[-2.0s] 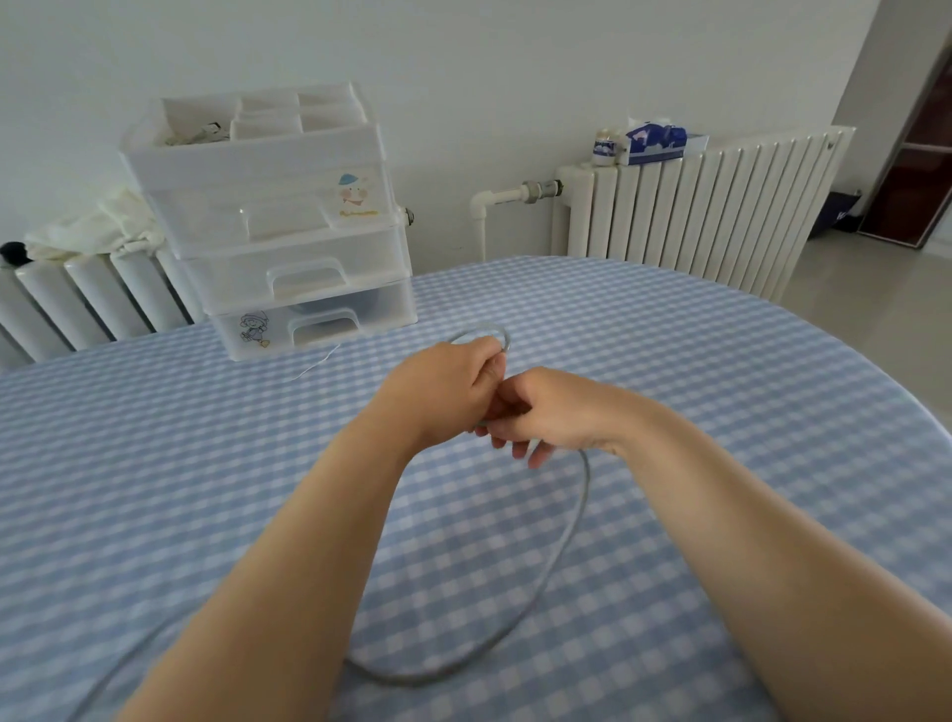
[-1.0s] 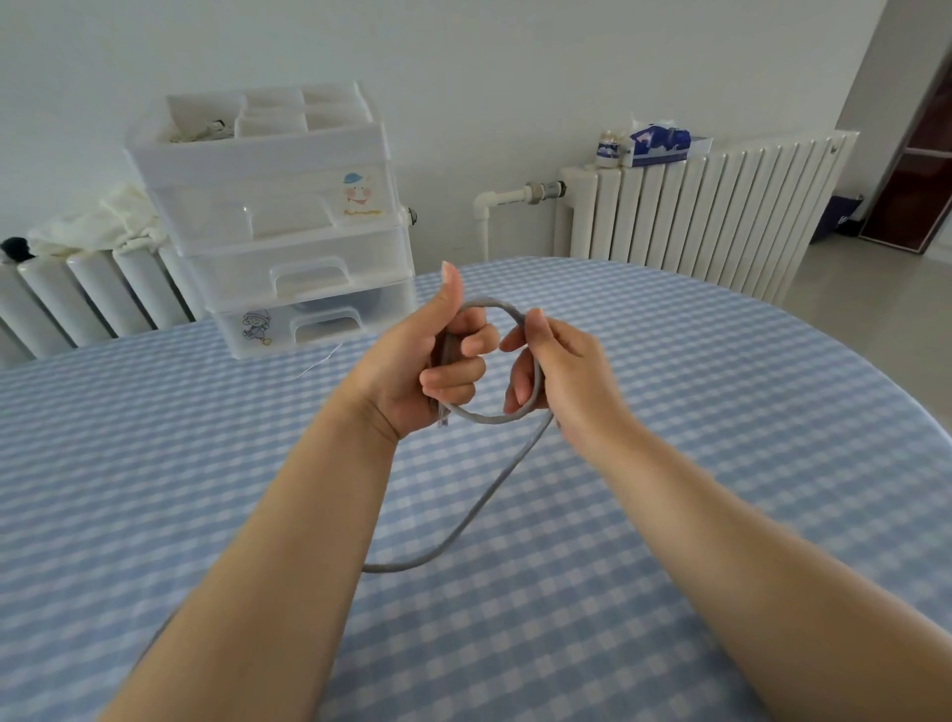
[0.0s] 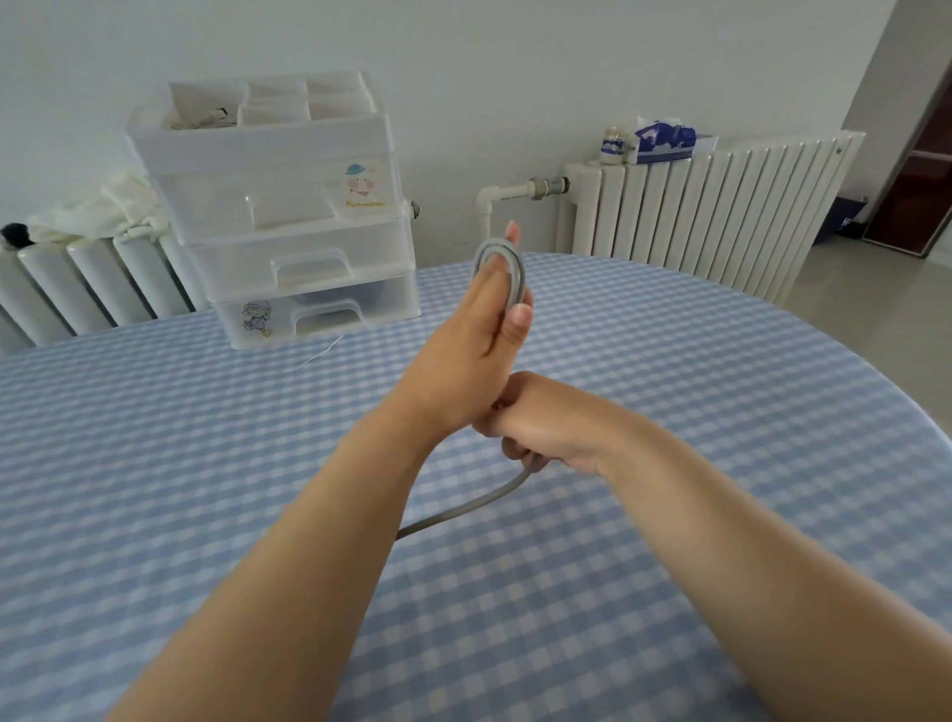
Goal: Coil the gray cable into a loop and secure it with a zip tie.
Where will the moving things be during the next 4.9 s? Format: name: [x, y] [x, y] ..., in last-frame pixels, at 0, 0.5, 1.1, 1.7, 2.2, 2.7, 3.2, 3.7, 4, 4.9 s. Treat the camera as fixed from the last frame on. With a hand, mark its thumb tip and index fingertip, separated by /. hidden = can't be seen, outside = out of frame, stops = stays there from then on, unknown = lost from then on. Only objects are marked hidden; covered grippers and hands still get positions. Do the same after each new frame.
gray cable: [513, 286] [481, 303] [496, 363] [467, 309] [487, 267] [462, 363] [498, 412] [523, 434] [522, 420] [452, 403]
left hand: [533, 297]/[541, 250] [491, 311]/[464, 331] [472, 279]/[466, 338] [428, 240]/[443, 281] [497, 267]/[525, 307] [436, 299]/[460, 328] [504, 332]/[531, 381] [524, 330]/[522, 388] [505, 316]/[529, 385] [408, 374]/[427, 373]
right hand: [474, 420]/[472, 426] [471, 397]/[448, 381] [549, 308]/[544, 321] [511, 359]/[488, 374] [482, 386]/[468, 385] [450, 393]/[474, 406] [479, 347]/[493, 355] [494, 335]/[509, 339] [505, 330]/[504, 353] [449, 321]/[446, 371]

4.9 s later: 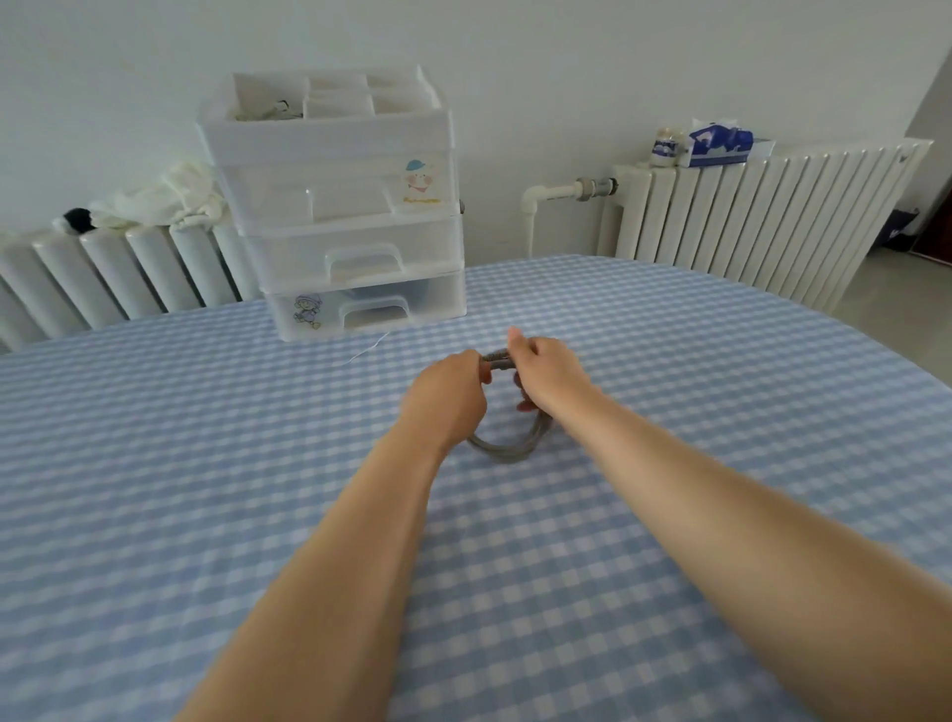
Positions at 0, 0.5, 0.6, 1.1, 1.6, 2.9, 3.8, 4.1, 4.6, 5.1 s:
gray cable: [507, 408] [374, 345] [373, 343] [405, 349] [496, 390] [524, 454] [524, 436] [531, 429] [553, 417] [549, 419]
thin white zip tie: [370, 347] hidden hidden hidden hidden [531, 421] [510, 361] [509, 356] [526, 363] [516, 366]
left hand: [464, 375]/[481, 376] [329, 349]/[347, 352] [328, 348]/[349, 351] [354, 341]/[377, 352] [457, 359]/[479, 380] [521, 381]/[517, 417] [515, 365]/[529, 390] [517, 371]/[536, 379] [527, 362]/[546, 361] [521, 362]/[518, 348]
right hand: [508, 324]/[502, 374] [394, 355]/[376, 331] [380, 369]/[361, 332] [464, 352]/[464, 330] [538, 328]/[537, 333] [524, 403]/[530, 403] [525, 369]/[550, 374] [511, 372]/[547, 364] [523, 372]/[562, 365] [517, 376]/[556, 366]

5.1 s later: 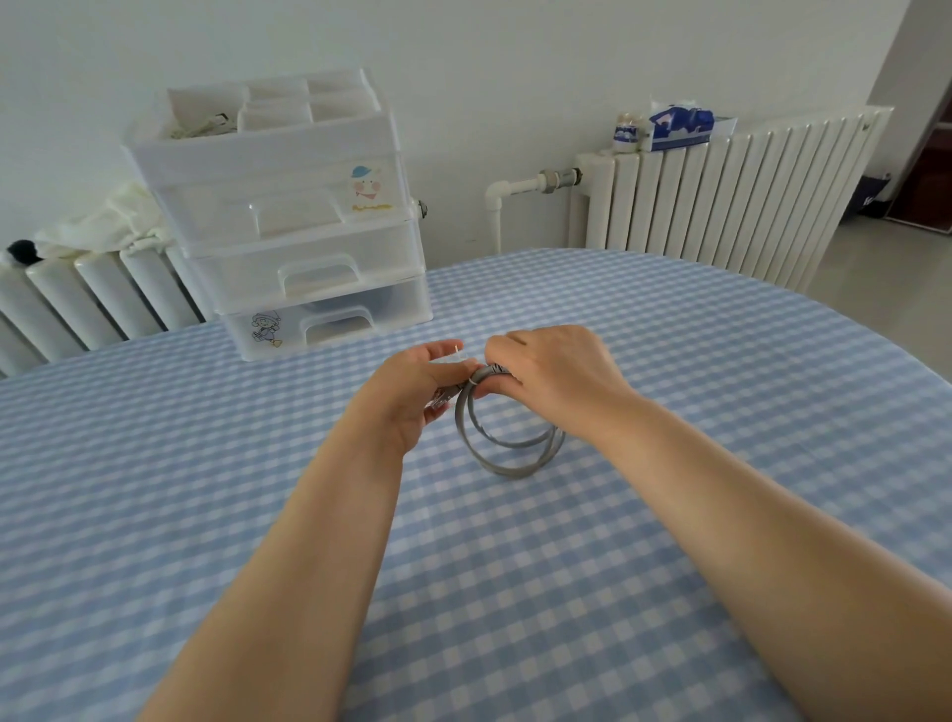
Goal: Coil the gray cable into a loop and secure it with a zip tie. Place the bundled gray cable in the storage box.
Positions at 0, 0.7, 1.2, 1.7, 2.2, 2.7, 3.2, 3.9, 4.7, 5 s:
gray cable: [509, 423] [504, 426] [550, 287] [528, 276] [523, 373] [526, 371] [503, 343] [338, 293] [330, 320] [344, 338]
thin white zip tie: [466, 374] [458, 375] [473, 281] [459, 297] [500, 296] [496, 293] [521, 275] [360, 248] [366, 292] [394, 319]
left hand: [477, 367]/[475, 352] [470, 370]/[470, 359] [483, 284]/[453, 269] [458, 296]/[422, 293] [502, 299]/[464, 294] [500, 286]/[456, 286] [489, 315]/[493, 326] [320, 284]/[304, 288] [313, 306]/[295, 300] [327, 298]/[307, 301]
right hand: [472, 382]/[511, 368] [459, 387]/[486, 372] [488, 271]/[473, 359] [488, 324]/[473, 311] [508, 296]/[499, 312] [519, 249]/[494, 317] [528, 285]/[498, 251] [432, 278]/[413, 261] [311, 197]/[340, 201] [333, 214]/[347, 215]

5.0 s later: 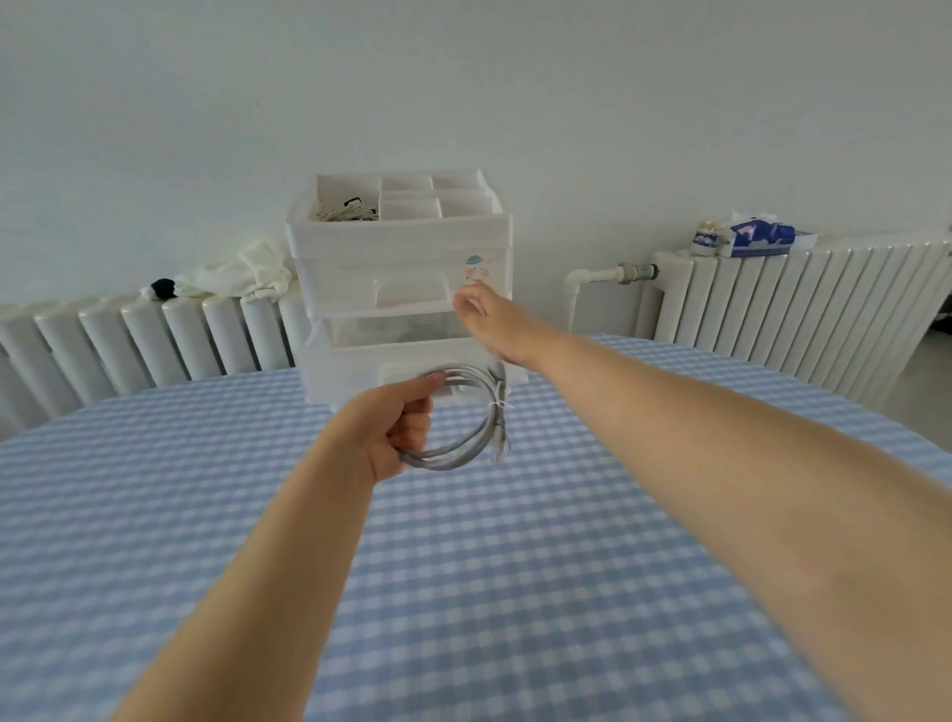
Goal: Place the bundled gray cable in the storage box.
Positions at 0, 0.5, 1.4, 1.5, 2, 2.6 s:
gray cable: [454, 417] [426, 319] [436, 329] [437, 334] [427, 333] hidden
thin white zip tie: [498, 403] hidden hidden hidden [445, 328] hidden
translucent white plastic drawer: [412, 371] [412, 371] [412, 371] [412, 371] [425, 363] [427, 341]
left hand: [441, 377]/[427, 379] [395, 305]/[391, 293] [415, 324]/[422, 325] [415, 326]/[421, 329] [403, 339]/[406, 342] [393, 316]/[393, 321]
right hand: [452, 299]/[457, 297] [471, 319]/[460, 279] [453, 327]/[454, 340] [453, 331]/[446, 340] [456, 349]/[454, 326] [498, 357]/[492, 329]

